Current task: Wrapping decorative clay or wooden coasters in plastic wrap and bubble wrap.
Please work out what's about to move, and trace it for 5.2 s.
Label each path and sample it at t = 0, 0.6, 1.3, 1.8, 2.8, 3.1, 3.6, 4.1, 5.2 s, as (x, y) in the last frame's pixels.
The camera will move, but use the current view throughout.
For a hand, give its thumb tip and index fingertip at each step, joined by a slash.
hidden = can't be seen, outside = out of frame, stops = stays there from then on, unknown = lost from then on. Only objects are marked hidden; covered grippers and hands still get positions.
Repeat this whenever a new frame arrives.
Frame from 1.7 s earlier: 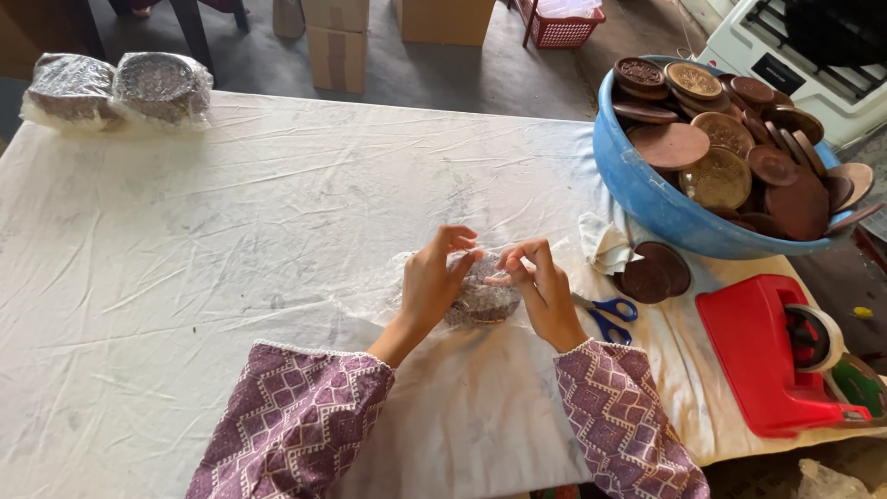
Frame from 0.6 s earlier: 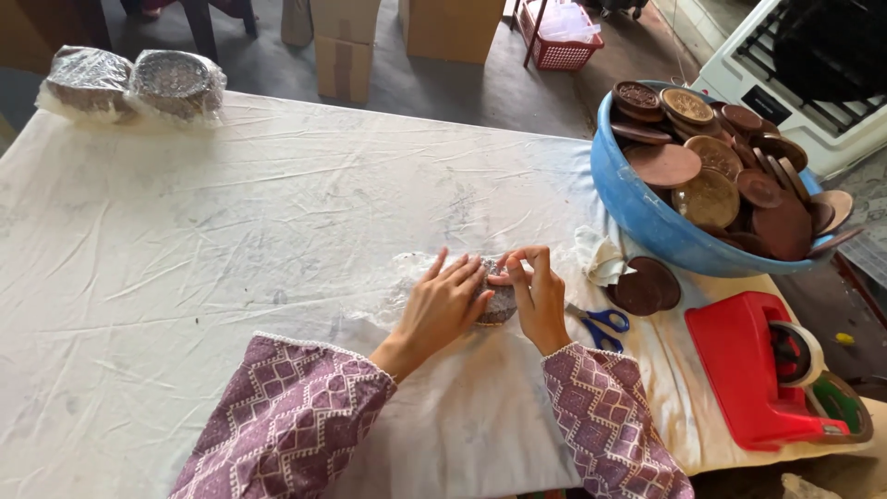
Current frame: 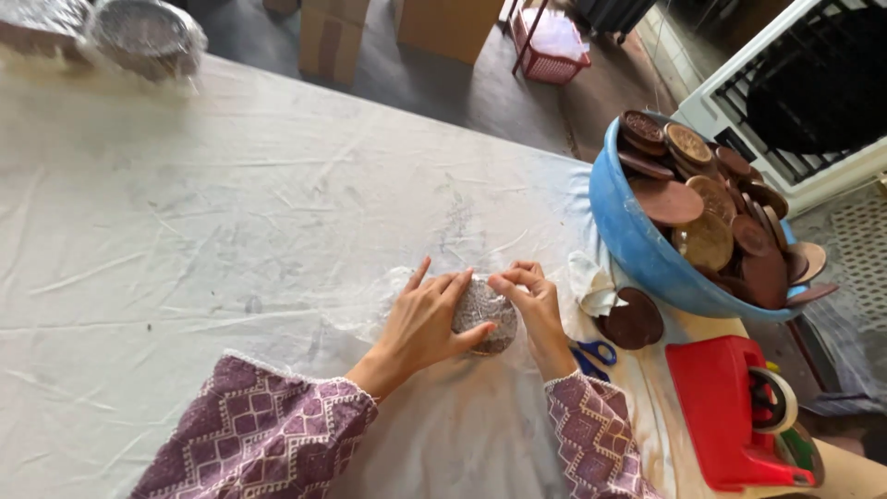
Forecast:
bubble-wrapped stack of brown coasters: (482, 313) (479, 313) (475, 313) (476, 310) (482, 312) (483, 311) (492, 320) (480, 286) (507, 293)
left hand: (491, 326)/(465, 266) (490, 323)/(463, 265) (490, 324)/(464, 266) (483, 322)/(462, 265) (489, 326)/(465, 269) (490, 326)/(467, 267) (496, 320)/(475, 274) (470, 346)/(460, 322) (488, 342)/(504, 321)
right hand: (496, 282)/(497, 284) (484, 285)/(488, 280) (492, 298)/(487, 283) (483, 297)/(478, 273) (486, 300)/(482, 275) (488, 298)/(490, 264) (577, 355)/(552, 363) (519, 262)/(512, 245) (780, 422)/(790, 418)

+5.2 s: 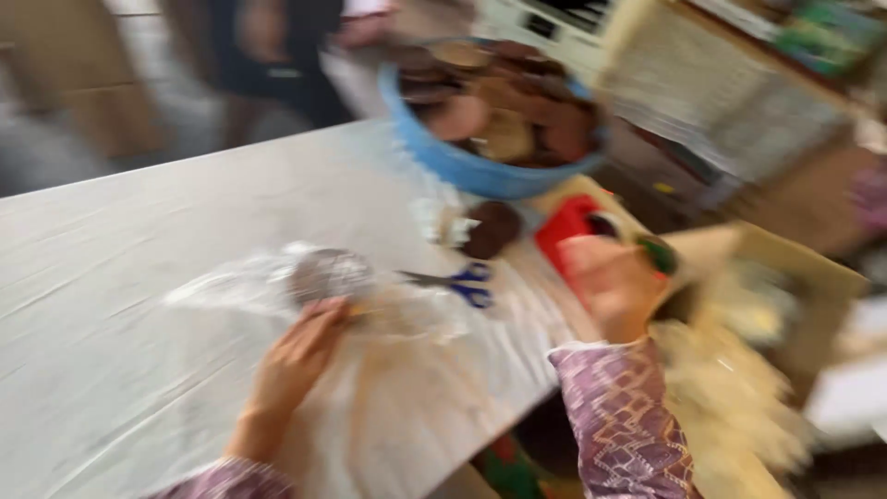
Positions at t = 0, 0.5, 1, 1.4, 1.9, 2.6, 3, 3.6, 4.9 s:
bubble-wrapped stack of brown coasters: (330, 281) (338, 277) (338, 279) (336, 281) (332, 283) (315, 285) (306, 282) (305, 282) (299, 283)
strip of clear tape: hidden hidden (633, 267) (649, 279) (548, 291) (370, 311) (361, 310) (356, 303) (366, 306)
right hand: (559, 261)/(563, 254) (645, 256)/(639, 256) (641, 265)/(635, 267) (666, 277)/(658, 270) (656, 321)/(673, 315) (364, 295)/(383, 285) (356, 298)/(379, 289) (354, 293)/(380, 295) (358, 311)/(375, 301)

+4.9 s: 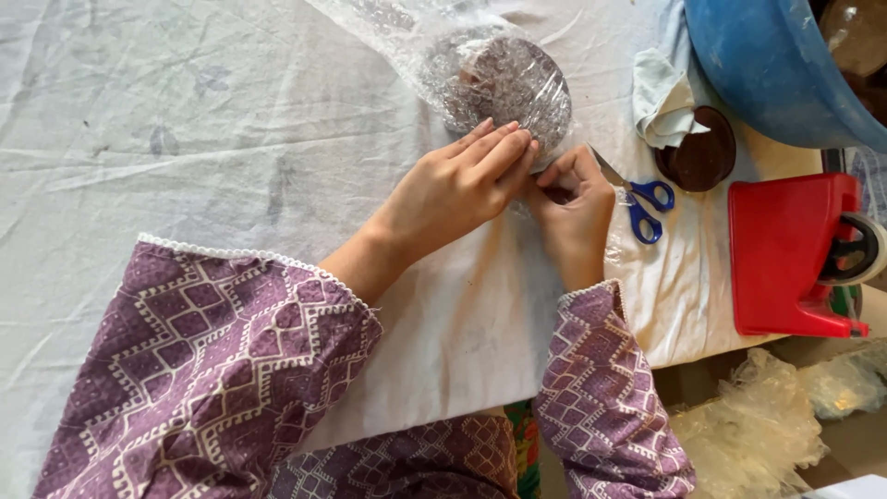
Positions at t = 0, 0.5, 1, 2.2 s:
bubble-wrapped stack of brown coasters: (504, 96) (514, 89) (518, 90) (539, 127)
left hand: (502, 169)/(529, 138) (502, 168)/(533, 131) (510, 159)/(535, 136) (537, 276)/(549, 253)
right hand: (521, 175)/(551, 179) (525, 168)/(549, 181) (641, 167)/(639, 183) outside

